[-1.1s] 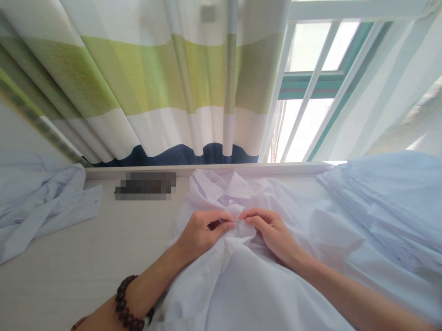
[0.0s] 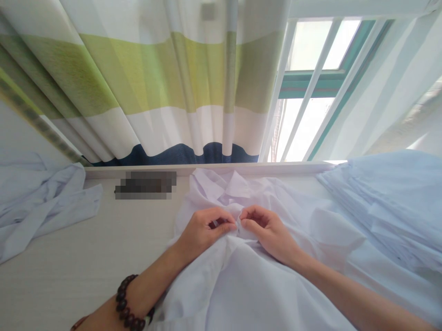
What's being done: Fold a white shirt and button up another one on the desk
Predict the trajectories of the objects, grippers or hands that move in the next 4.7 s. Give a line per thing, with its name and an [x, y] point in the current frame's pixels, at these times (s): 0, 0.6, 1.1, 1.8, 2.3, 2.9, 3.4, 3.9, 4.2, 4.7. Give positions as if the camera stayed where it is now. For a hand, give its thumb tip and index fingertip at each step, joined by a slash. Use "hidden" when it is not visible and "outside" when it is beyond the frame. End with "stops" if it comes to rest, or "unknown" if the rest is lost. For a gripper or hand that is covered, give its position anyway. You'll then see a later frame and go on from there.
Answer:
left hand: [234, 225]/[235, 227] [235, 226]/[235, 230] [233, 225]/[236, 216] [227, 228]/[233, 230] [229, 223]/[232, 226] [228, 224]/[233, 228] [227, 226]/[235, 229] [229, 228]/[236, 229] [228, 225]/[234, 226] [232, 225]/[235, 223]
right hand: [242, 221]/[242, 224] [240, 221]/[240, 221] [240, 222]/[239, 219] [236, 230]/[237, 231] [237, 229]/[237, 225] [238, 229]/[239, 229] [236, 230]/[240, 230] [236, 231]/[239, 230] [237, 230]/[241, 227] [238, 228]/[241, 224]

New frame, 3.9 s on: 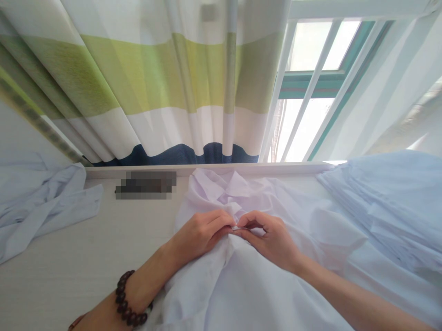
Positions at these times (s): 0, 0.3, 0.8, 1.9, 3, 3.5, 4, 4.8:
white button-up shirt: [245, 257] [245, 256] [244, 256] [244, 257] [243, 259] [243, 258] [243, 259] [243, 245]
left hand: [229, 228]/[235, 229] [228, 225]/[234, 226] [232, 225]/[235, 223] [231, 229]/[231, 230] [230, 231]/[234, 233] [228, 226]/[232, 229] [224, 230]/[235, 234] [205, 174]/[200, 175]
right hand: [236, 231]/[239, 230] [237, 230]/[241, 227] [238, 228]/[241, 224] [235, 232]/[240, 229] [247, 235]/[238, 237] [242, 219]/[238, 227] [237, 226]/[236, 232] [272, 185]/[270, 184]

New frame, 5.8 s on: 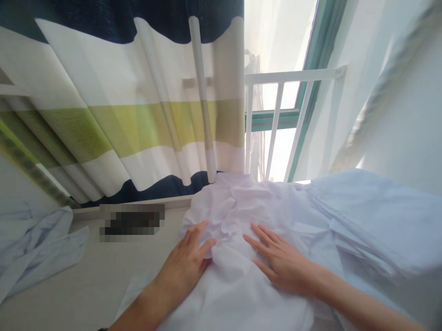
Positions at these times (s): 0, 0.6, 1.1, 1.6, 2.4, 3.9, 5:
white button-up shirt: [238, 253] [248, 261] [251, 257] [251, 276] [248, 277] [252, 291] [253, 286]
left hand: [202, 255]/[214, 243] [217, 280]/[229, 257] [216, 233]/[215, 215] [222, 294]/[226, 279] [219, 248]/[218, 254] [240, 279]/[235, 280] [239, 285]/[238, 277]
right hand: [253, 263]/[244, 237] [256, 273]/[252, 239] [246, 229]/[245, 210] [255, 255]/[255, 260] [244, 258]/[248, 264] [255, 282]/[248, 279] [251, 277]/[249, 280]

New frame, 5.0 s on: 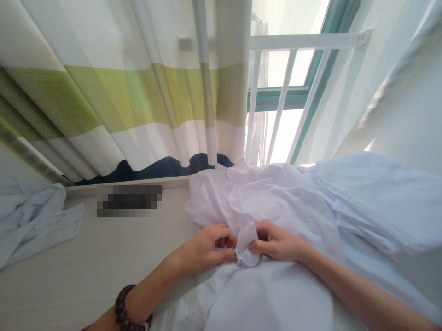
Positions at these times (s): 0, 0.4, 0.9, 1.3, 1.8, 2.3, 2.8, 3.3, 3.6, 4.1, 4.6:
white button-up shirt: [252, 260] [247, 260] [246, 256] [247, 257] [246, 257] [249, 257] [257, 242] [256, 242] [247, 244] stops
left hand: [237, 259]/[237, 252] [232, 230]/[229, 235] [229, 225]/[225, 226] [231, 258]/[228, 234] [234, 228]/[230, 233] [233, 228]/[223, 228] [210, 206]/[208, 209] [221, 212]/[217, 199] [226, 233]/[223, 219] [220, 225]/[218, 217] [224, 226]/[218, 235]
right hand: [250, 252]/[248, 254] [250, 255]/[243, 246] [244, 240]/[253, 249] [247, 242]/[247, 247] [252, 259]/[244, 246] [236, 239]/[242, 240] [295, 232]/[281, 230] [262, 207]/[260, 215] [242, 252]/[237, 243] [275, 311]/[285, 307] [261, 276]/[268, 273]

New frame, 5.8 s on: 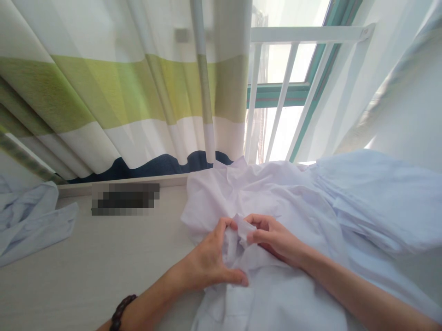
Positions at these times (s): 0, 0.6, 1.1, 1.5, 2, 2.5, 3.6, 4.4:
white button-up shirt: [256, 255] [254, 255] [251, 268] [253, 260] [255, 262] [251, 262] [250, 267] [249, 267]
left hand: [250, 287]/[237, 230] [227, 240]/[227, 227] [229, 250]/[233, 232] [227, 244]/[224, 247] [240, 247]/[238, 250] [240, 245]/[237, 243] [238, 241]/[238, 240] [237, 244]/[241, 237]
right hand: [246, 240]/[244, 232] [245, 240]/[241, 232] [249, 267]/[250, 255] [243, 250]/[252, 262] [246, 251]/[253, 260] [241, 248]/[246, 247] [244, 240]/[244, 243] [238, 250]/[243, 251]

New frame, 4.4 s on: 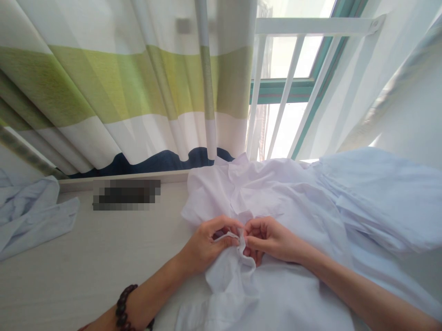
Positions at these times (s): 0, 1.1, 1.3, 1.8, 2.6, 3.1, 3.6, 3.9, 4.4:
white button-up shirt: [251, 264] [253, 265] [253, 265] [253, 263] [253, 257] [257, 225] [259, 237] [259, 251] [264, 243]
left hand: [238, 241]/[243, 234] [237, 242]/[231, 250] [236, 239]/[227, 249] [237, 236]/[231, 248] [233, 232]/[235, 228] [221, 276]/[211, 255] [218, 204]/[212, 208] [222, 227]/[214, 187] [185, 194]/[178, 185]
right hand: [239, 246]/[244, 248] [244, 243]/[254, 252] [242, 244]/[254, 253] [243, 242]/[254, 250] [242, 230]/[241, 226] [244, 260]/[237, 252] [276, 219]/[286, 230] [253, 234]/[244, 211] [318, 245]/[326, 254]

